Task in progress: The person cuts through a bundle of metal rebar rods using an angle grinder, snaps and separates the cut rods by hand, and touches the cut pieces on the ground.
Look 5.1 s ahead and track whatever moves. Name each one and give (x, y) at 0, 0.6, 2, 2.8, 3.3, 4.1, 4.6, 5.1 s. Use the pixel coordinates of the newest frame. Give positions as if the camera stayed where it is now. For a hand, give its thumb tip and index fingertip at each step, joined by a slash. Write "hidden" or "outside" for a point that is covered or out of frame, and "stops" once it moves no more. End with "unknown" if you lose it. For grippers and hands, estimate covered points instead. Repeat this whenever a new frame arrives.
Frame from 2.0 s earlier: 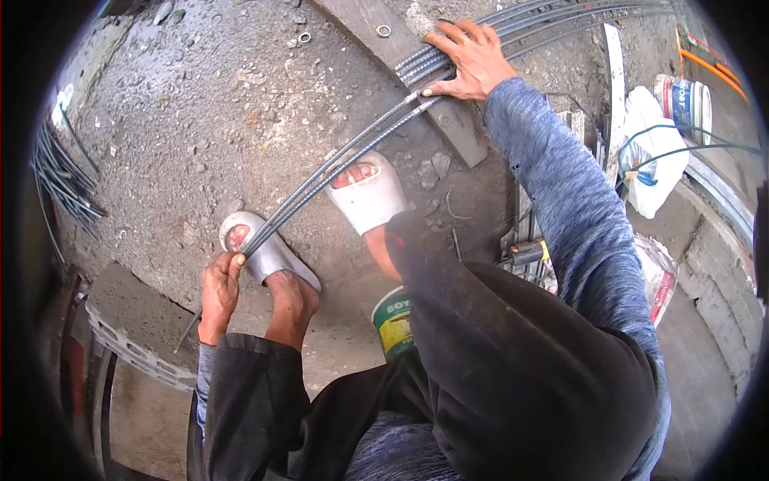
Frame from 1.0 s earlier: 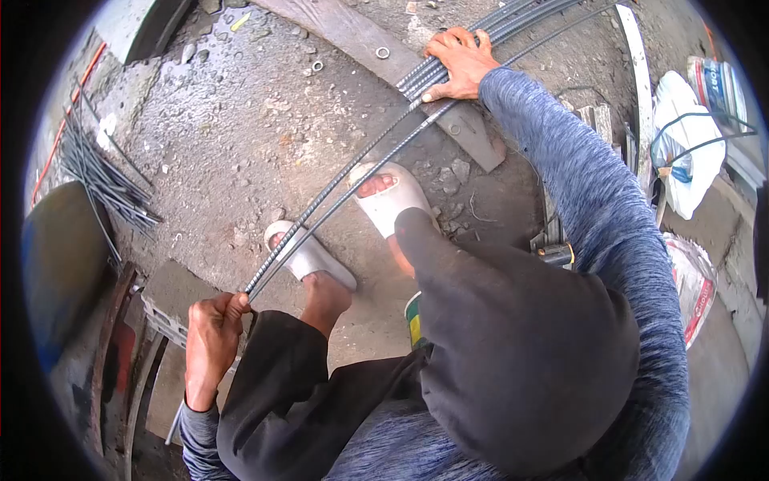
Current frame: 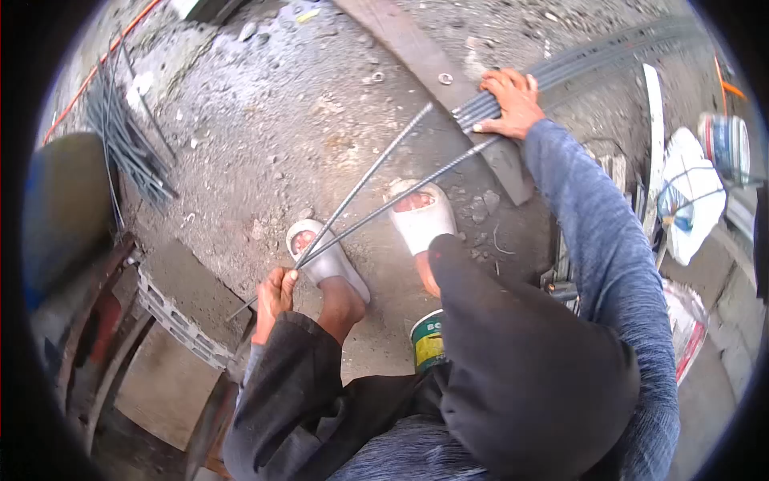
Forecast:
cut steel rebar rod: (345, 203) (106, 178) hidden hidden hidden hidden (113, 123) (113, 123)
cut steel rebar rod: (348, 231) (348, 231) (357, 227) (352, 229) (300, 257) (334, 235) (110, 133) (110, 133)
left hand: (297, 272)/(294, 278) (73, 221)/(72, 226) (302, 267)/(296, 272) (303, 268)/(295, 283) (275, 312)/(260, 341) (299, 270)/(293, 277) (172, 248)/(189, 257) (230, 221)/(217, 210)
right hand: (478, 130)/(483, 88) (475, 113)/(488, 87) (484, 149)/(489, 92) (487, 144)/(482, 84) (484, 145)/(483, 87) (485, 143)/(484, 84) (485, 109)/(493, 77) (506, 131)/(516, 114)

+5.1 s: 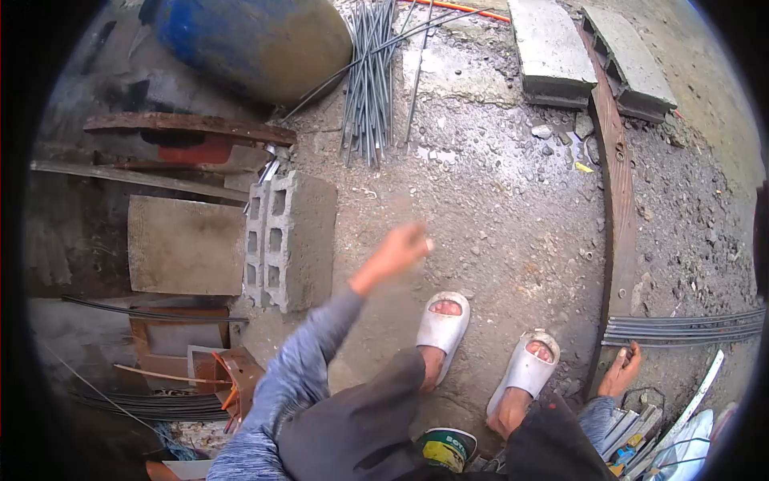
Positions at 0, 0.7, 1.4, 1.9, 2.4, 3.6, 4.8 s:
cut steel rebar rod: (370, 52) (370, 52) (370, 52) (370, 52) (363, 60) (368, 84) (379, 77)
cut steel rebar rod: (365, 55) (365, 55) (365, 55) (365, 55) (361, 61) (366, 84) (382, 78)
left hand: (431, 246)/(421, 224) (447, 294)/(444, 286) (431, 356)/(435, 333) (389, 236)/(381, 213) (321, 96)/(311, 87) (374, 106)/(363, 113) (402, 104)/(399, 102)
right hand: (624, 350)/(635, 342) (640, 352)/(640, 351) (510, 356)/(520, 341) (481, 356)/(490, 345) (508, 271)/(516, 264) (521, 274)/(533, 267) (515, 258)/(528, 251)

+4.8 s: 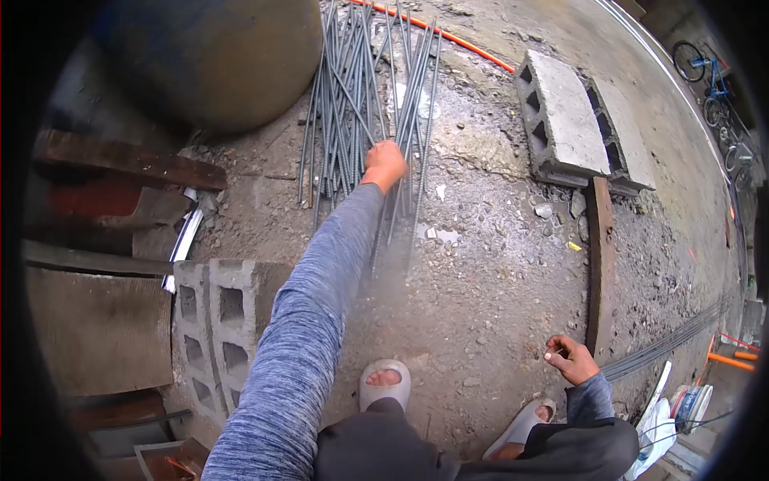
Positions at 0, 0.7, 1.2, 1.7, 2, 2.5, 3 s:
cut steel rebar rod: (402, 130) (410, 144) stops
left hand: (395, 159)/(388, 154) (334, 169)/(326, 164) (392, 137)/(384, 152) (369, 159)/(329, 139) (380, 157)/(343, 131) (411, 176)/(390, 158) (406, 168)/(393, 164)

